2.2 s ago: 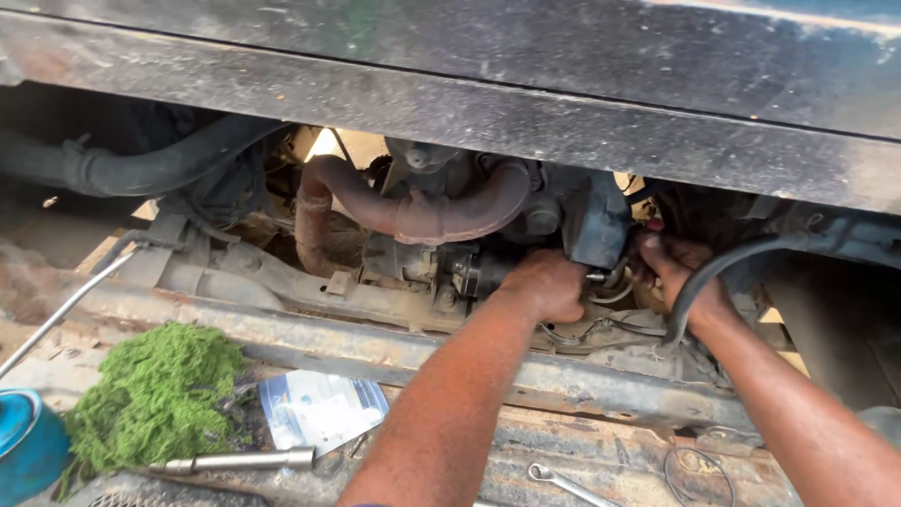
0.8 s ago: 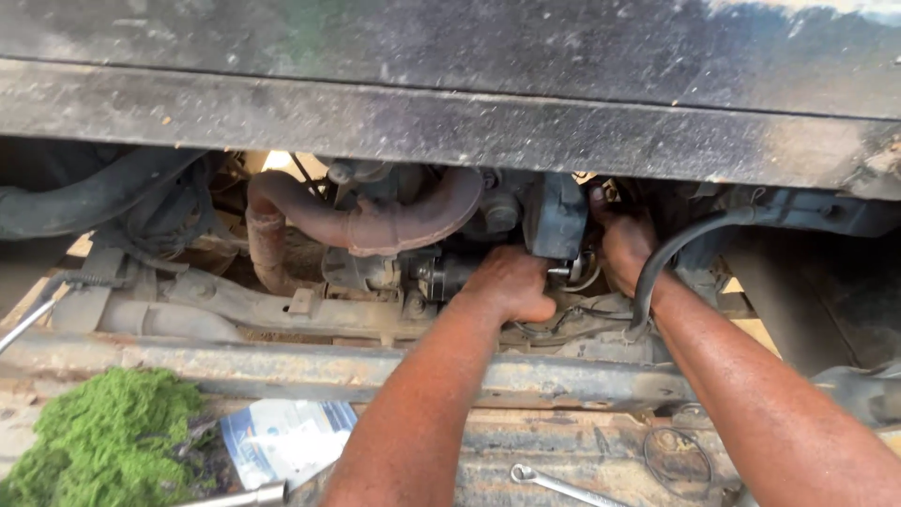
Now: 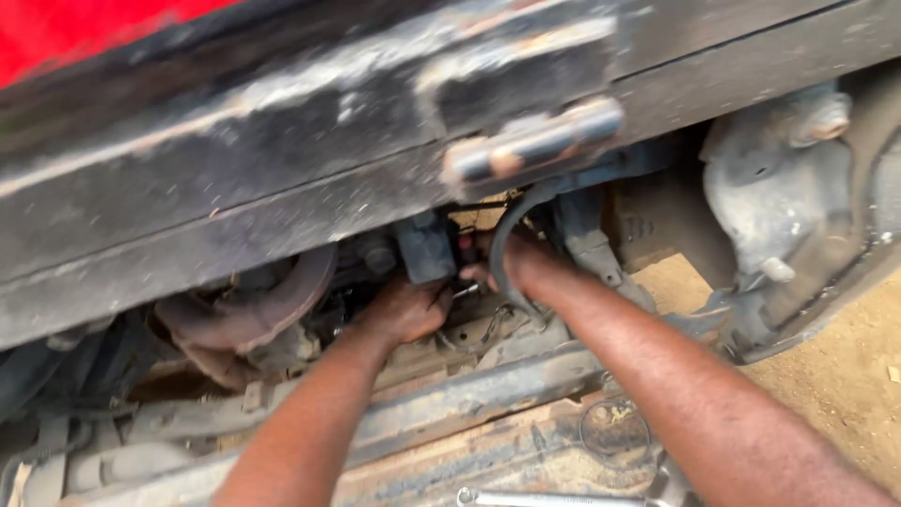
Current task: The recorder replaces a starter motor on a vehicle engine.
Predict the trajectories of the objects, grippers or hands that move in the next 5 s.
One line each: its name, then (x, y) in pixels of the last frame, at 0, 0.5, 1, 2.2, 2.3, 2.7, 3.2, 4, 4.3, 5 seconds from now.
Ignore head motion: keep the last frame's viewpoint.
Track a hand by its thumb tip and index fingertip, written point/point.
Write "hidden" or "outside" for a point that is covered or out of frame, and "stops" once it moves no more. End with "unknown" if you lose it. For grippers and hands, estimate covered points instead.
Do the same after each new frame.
ratchet wrench with red-tipped black handle: (469, 268) (463, 271) (459, 283) (482, 282) (476, 264) hidden hidden hidden hidden hidden
right hand: (463, 275)/(469, 252) (463, 287)/(466, 260) (470, 314)/(466, 285) (486, 303)/(486, 288) (481, 269)/(478, 257) (465, 226)/(467, 218) (459, 213)/(460, 196) (458, 244)/(457, 239) (473, 247)/(468, 234) (474, 236)/(468, 220)

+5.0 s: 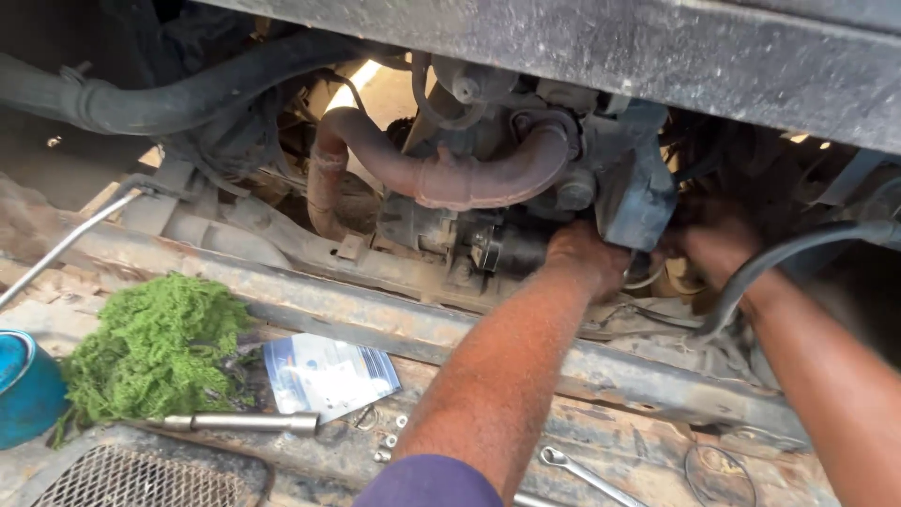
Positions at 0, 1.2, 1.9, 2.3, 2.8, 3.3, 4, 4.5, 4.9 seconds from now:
ratchet wrench with red-tipped black handle: hidden hidden (652, 259) (647, 255) (649, 262) (652, 270) (649, 255) (719, 278) (824, 311)
left hand: (611, 268)/(610, 260) (613, 273)/(616, 261) (619, 274)/(617, 261) (614, 273)/(612, 265) (605, 282)/(604, 271) (612, 261)/(612, 248) (611, 275)/(610, 266) (628, 281)/(625, 267) (672, 303)/(639, 281)
right hand: (652, 235)/(651, 217) (651, 214)/(652, 214) (654, 253)/(655, 240) (647, 243)/(643, 231) (641, 218)/(644, 222) (644, 298)/(639, 273) (654, 249)/(654, 239) (650, 275)/(654, 264) (816, 330)/(875, 327)

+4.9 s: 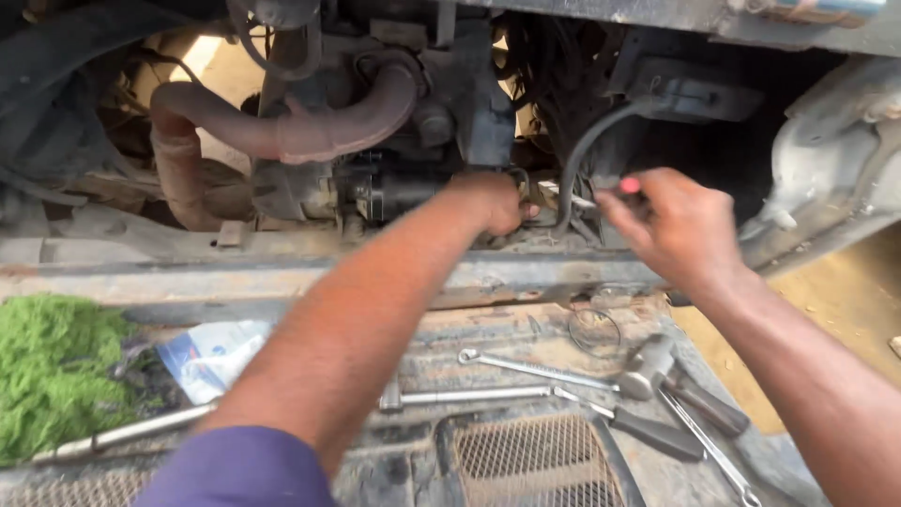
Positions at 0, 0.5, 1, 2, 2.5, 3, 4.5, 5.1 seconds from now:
ratchet wrench with red-tipped black handle: (608, 192) (641, 370) (607, 385) stops
steel-headed hammer with dark handle: (667, 379) (667, 379) (667, 379) hidden hidden hidden (686, 400) (780, 485)
left hand: (529, 220)/(506, 214) (384, 248)/(387, 234) (344, 261)/(339, 253) (354, 255)/(352, 246) (353, 258)/(351, 249) (353, 259)/(352, 251) (360, 259)/(379, 251) (364, 261)/(378, 253)
right hand: (605, 204)/(634, 192) (655, 396)/(664, 374) (512, 260)/(514, 255) (492, 210)/(492, 226) (490, 209)/(488, 217) (487, 214)/(489, 213) (687, 448)/(646, 376) outside/(721, 475)

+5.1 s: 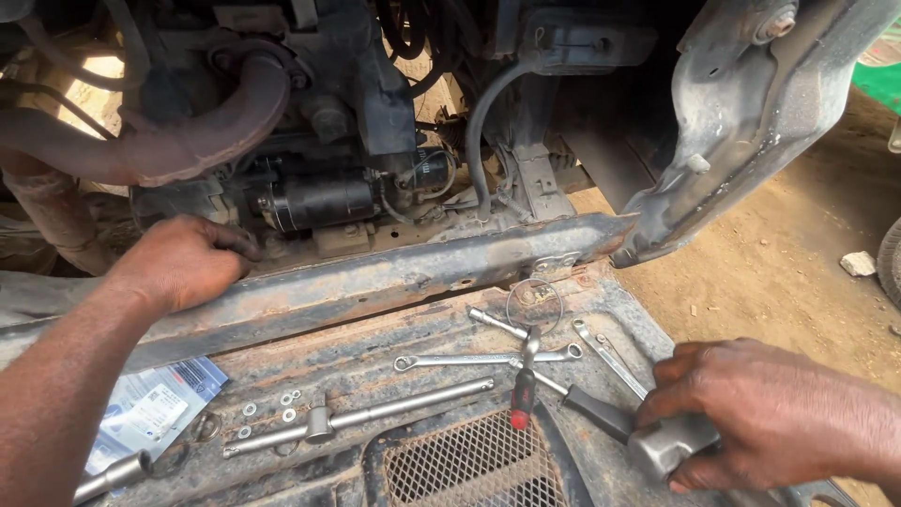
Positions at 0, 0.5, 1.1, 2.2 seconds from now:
steel-headed hammer with dark handle: (680, 442) (649, 478) stops
left hand: (237, 272)/(259, 258) (238, 275)/(261, 257) (237, 270)/(264, 254) (211, 278)/(213, 261)
right hand: (680, 496)/(639, 425) (630, 364)/(626, 353) (619, 365)/(608, 343) (622, 350)/(618, 341)

